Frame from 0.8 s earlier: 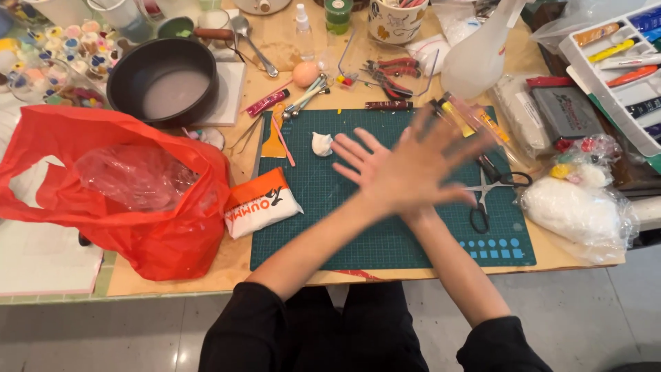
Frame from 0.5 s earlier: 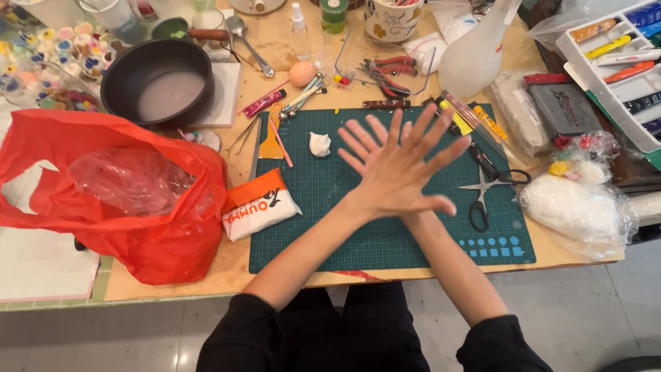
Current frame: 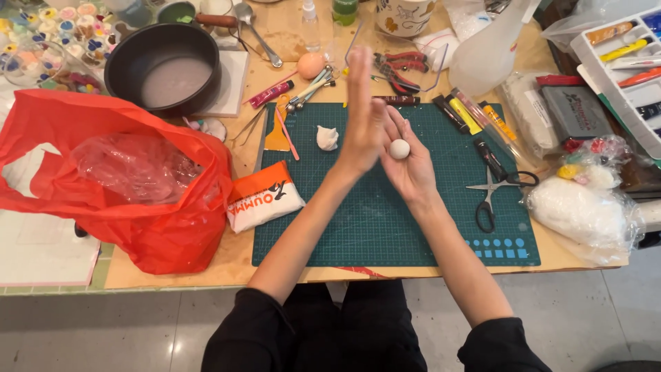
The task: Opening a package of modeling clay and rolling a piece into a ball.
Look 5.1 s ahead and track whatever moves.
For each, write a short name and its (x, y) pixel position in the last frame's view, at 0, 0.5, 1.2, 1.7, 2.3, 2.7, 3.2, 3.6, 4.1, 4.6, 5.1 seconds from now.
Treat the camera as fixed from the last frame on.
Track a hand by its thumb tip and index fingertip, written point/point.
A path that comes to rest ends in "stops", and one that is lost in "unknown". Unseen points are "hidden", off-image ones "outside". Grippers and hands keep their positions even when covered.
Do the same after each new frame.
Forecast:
small white modeling clay ball: (400, 149) (404, 148) (411, 146) (397, 131) (401, 133) (398, 134) (401, 132) (406, 130) (399, 128) (393, 131) (377, 128)
left hand: (372, 99)/(363, 48) (477, 186)/(485, 121) (404, 127)/(410, 99) (396, 141)/(398, 122) (401, 150)/(398, 122) (404, 158)/(396, 117) (401, 150)/(396, 121) (406, 153)/(398, 107) (398, 142)/(395, 118) (396, 148)/(397, 118) (377, 116)/(375, 120)
right hand: (408, 123)/(388, 107) (431, 130)/(386, 115) (424, 112)/(383, 102) (427, 119)/(385, 127) (420, 124)/(385, 118) (419, 127)/(384, 128) (426, 122)/(391, 131) (424, 120)/(392, 119) (420, 125)/(387, 127) (413, 124)/(384, 128) (393, 128)/(366, 132)

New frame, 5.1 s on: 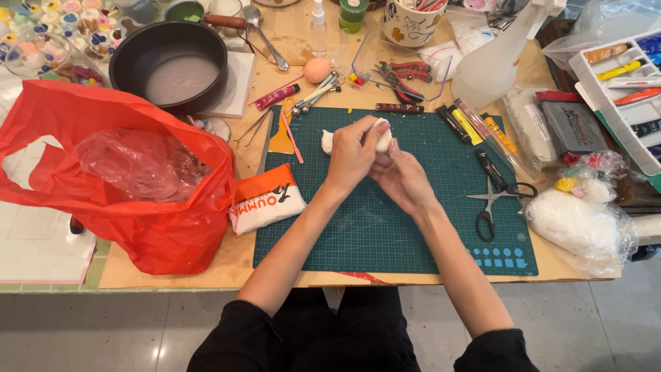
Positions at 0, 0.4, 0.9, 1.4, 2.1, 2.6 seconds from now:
left hand: (385, 126)/(382, 129) (387, 144)/(398, 132) (391, 135)/(389, 137) (385, 133)/(401, 124) (389, 133)/(393, 134) (396, 144)/(400, 122)
right hand: (399, 138)/(372, 141) (402, 140)/(372, 147) (402, 137)/(372, 144) (397, 140)/(382, 141) (412, 134)/(373, 138) (410, 132)/(388, 152)

